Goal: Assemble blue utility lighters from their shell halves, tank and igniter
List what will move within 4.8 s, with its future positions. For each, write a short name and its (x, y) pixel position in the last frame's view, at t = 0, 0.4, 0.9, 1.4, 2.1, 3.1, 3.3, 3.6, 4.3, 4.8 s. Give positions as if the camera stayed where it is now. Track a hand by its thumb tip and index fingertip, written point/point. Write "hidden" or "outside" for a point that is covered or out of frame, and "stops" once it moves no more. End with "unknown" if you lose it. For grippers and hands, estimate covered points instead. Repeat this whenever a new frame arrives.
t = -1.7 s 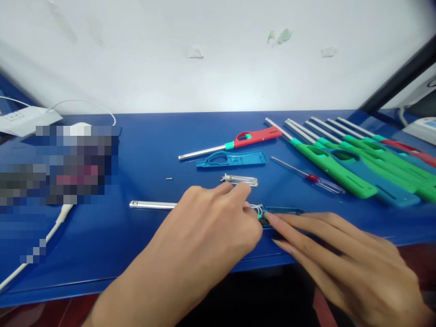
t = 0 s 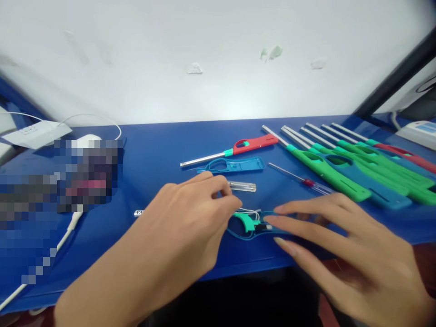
left hand: (215, 207)/(234, 214) (221, 212)/(224, 208) (223, 215)/(222, 216) (218, 210)/(222, 221) (220, 212)/(221, 224) (204, 219)/(222, 231) (203, 219)/(216, 234) (216, 206)/(210, 222) (178, 178)/(184, 173) (181, 174)/(188, 176)
right hand: (287, 235)/(267, 223) (270, 212)/(259, 208) (269, 212)/(262, 216) (271, 214)/(262, 218) (274, 216)/(263, 216) (279, 223)/(266, 220) (281, 231)/(266, 221) unknown

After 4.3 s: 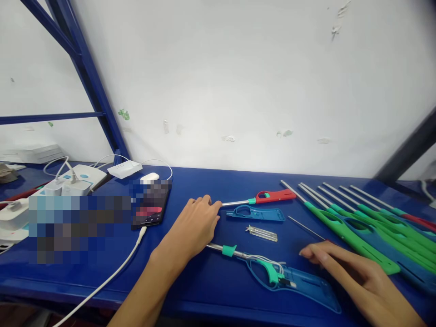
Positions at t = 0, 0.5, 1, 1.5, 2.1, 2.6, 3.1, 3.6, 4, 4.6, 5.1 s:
blue lighter body with metal tube and green trigger: (267, 271) (267, 271) (267, 271) (277, 276) (277, 275) (278, 276) (278, 275) (276, 275) (277, 276) (279, 279) (281, 281)
clear plastic fuel tank: (262, 233) (262, 233) (262, 233) (301, 245) (308, 262) (306, 262) (306, 259) (305, 262) (306, 262) (308, 262) (310, 263)
left hand: (215, 215)/(219, 212) (219, 213)/(222, 215) (246, 234)/(248, 244) (278, 253)/(282, 261) (279, 255)/(286, 268) (279, 253)/(286, 269) (280, 252)/(287, 268) (275, 252)/(284, 268) (275, 253)/(285, 270) (279, 255)/(288, 273) (277, 256)/(287, 276)
right hand: (314, 251)/(304, 255) (308, 253)/(296, 252) (267, 238)/(266, 232) (308, 250)/(309, 249) (319, 261)/(316, 263) (316, 261)/(314, 259) (316, 260)/(313, 257) (318, 264)/(313, 262) (318, 266)/(310, 258) (322, 263)/(316, 257) (326, 264)/(318, 256)

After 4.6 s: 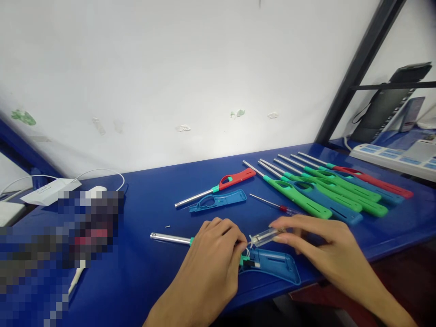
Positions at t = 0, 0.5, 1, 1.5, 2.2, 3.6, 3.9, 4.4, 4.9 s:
blue lighter body with metal tube and green trigger: (245, 261) (247, 262) (247, 262) (247, 262) (240, 258) (239, 249) stops
clear plastic fuel tank: (264, 237) (265, 238) (264, 239) (264, 240) (264, 242) (258, 242) (258, 244) (257, 243) (255, 242)
left hand: (240, 240)/(249, 254) (237, 242)/(248, 257) (234, 246)/(247, 260) (237, 241)/(249, 255) (242, 273)/(246, 256) (237, 257)/(242, 247) (237, 255)/(245, 251) (237, 254)/(245, 255) (237, 256)/(245, 250)
right hand: (275, 234)/(271, 230) (278, 235)/(270, 230) (278, 235)/(268, 230) (277, 237)/(266, 231) (275, 235)/(268, 237) (274, 245)/(256, 244) (272, 245)/(256, 244) (273, 246)/(253, 240) (274, 249)/(250, 239)

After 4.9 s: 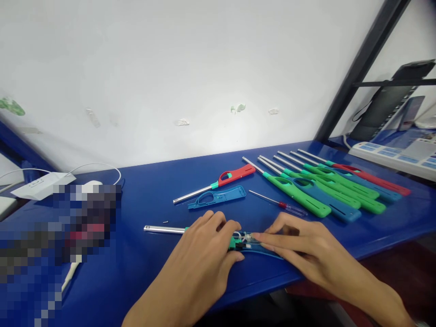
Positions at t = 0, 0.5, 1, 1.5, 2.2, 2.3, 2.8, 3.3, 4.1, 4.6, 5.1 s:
clear plastic fuel tank: (253, 238) (253, 239) (253, 237) (253, 238) (254, 238) (253, 238) (254, 238) (254, 239) (261, 237) stops
left hand: (235, 252)/(243, 245) (235, 252)/(237, 255) (235, 251)/(239, 254) (235, 249)/(241, 248) (235, 247)/(240, 250) (234, 246)/(240, 252) (235, 246)/(241, 248) (234, 247)/(241, 249) (225, 252)/(233, 217) (226, 249)/(231, 219) (226, 249)/(229, 227)
right hand: (273, 245)/(249, 235) (271, 247)/(248, 234) (269, 246)/(247, 237) (269, 247)/(248, 237) (269, 247)/(249, 239) (268, 247)/(248, 238) (268, 246)/(247, 236) (261, 252)/(242, 235) (252, 254)/(230, 237) stops

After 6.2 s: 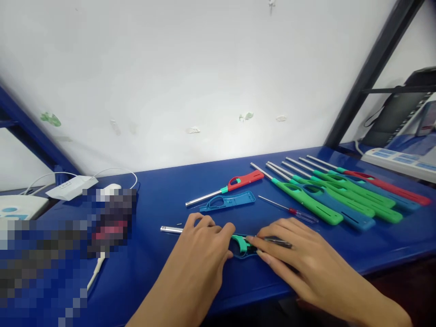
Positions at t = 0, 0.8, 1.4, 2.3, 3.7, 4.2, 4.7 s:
blue shell half cover: (229, 203) (239, 199) (255, 219) (261, 236) (264, 248) (264, 248) (267, 246)
left hand: (223, 246)/(234, 242) (169, 224)/(180, 217) (212, 217)/(220, 208) (206, 233)/(213, 218) (220, 240)/(226, 242) (221, 239)/(228, 242) (224, 239)/(229, 245)
right hand: (264, 254)/(243, 238) (255, 203)/(244, 199) (274, 213)/(259, 207) (271, 242)/(262, 228) (268, 255)/(258, 240) (272, 255)/(262, 238) (277, 251)/(265, 234)

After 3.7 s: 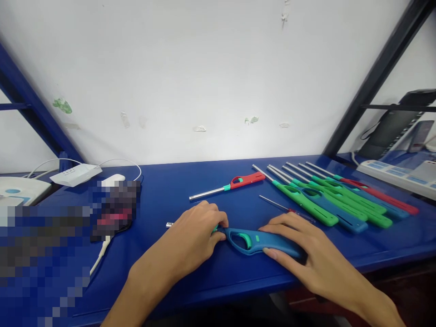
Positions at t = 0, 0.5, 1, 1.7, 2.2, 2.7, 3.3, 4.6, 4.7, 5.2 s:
blue lighter body with metal tube and green trigger: (244, 241) (246, 241) (249, 241) (250, 243) (250, 239) (253, 234) (250, 209) (206, 199) (188, 191) (215, 207)
blue shell half cover: (264, 243) (265, 243) (267, 241) (268, 240) (268, 238) (269, 235) (265, 233) (207, 229) (188, 216) (220, 232)
left hand: (223, 233)/(228, 235) (224, 232)/(230, 236) (227, 232)/(231, 239) (236, 238)/(241, 231) (231, 235)/(238, 245) (241, 231)/(252, 228) (256, 196)/(268, 201) (215, 174)/(225, 189) (199, 167)/(210, 179) (224, 178)/(231, 186)
right hand: (268, 250)/(259, 236) (272, 250)/(262, 234) (277, 247)/(265, 231) (273, 246)/(270, 231) (272, 246)/(264, 235) (279, 241)/(270, 231) (265, 241)/(247, 233) unknown

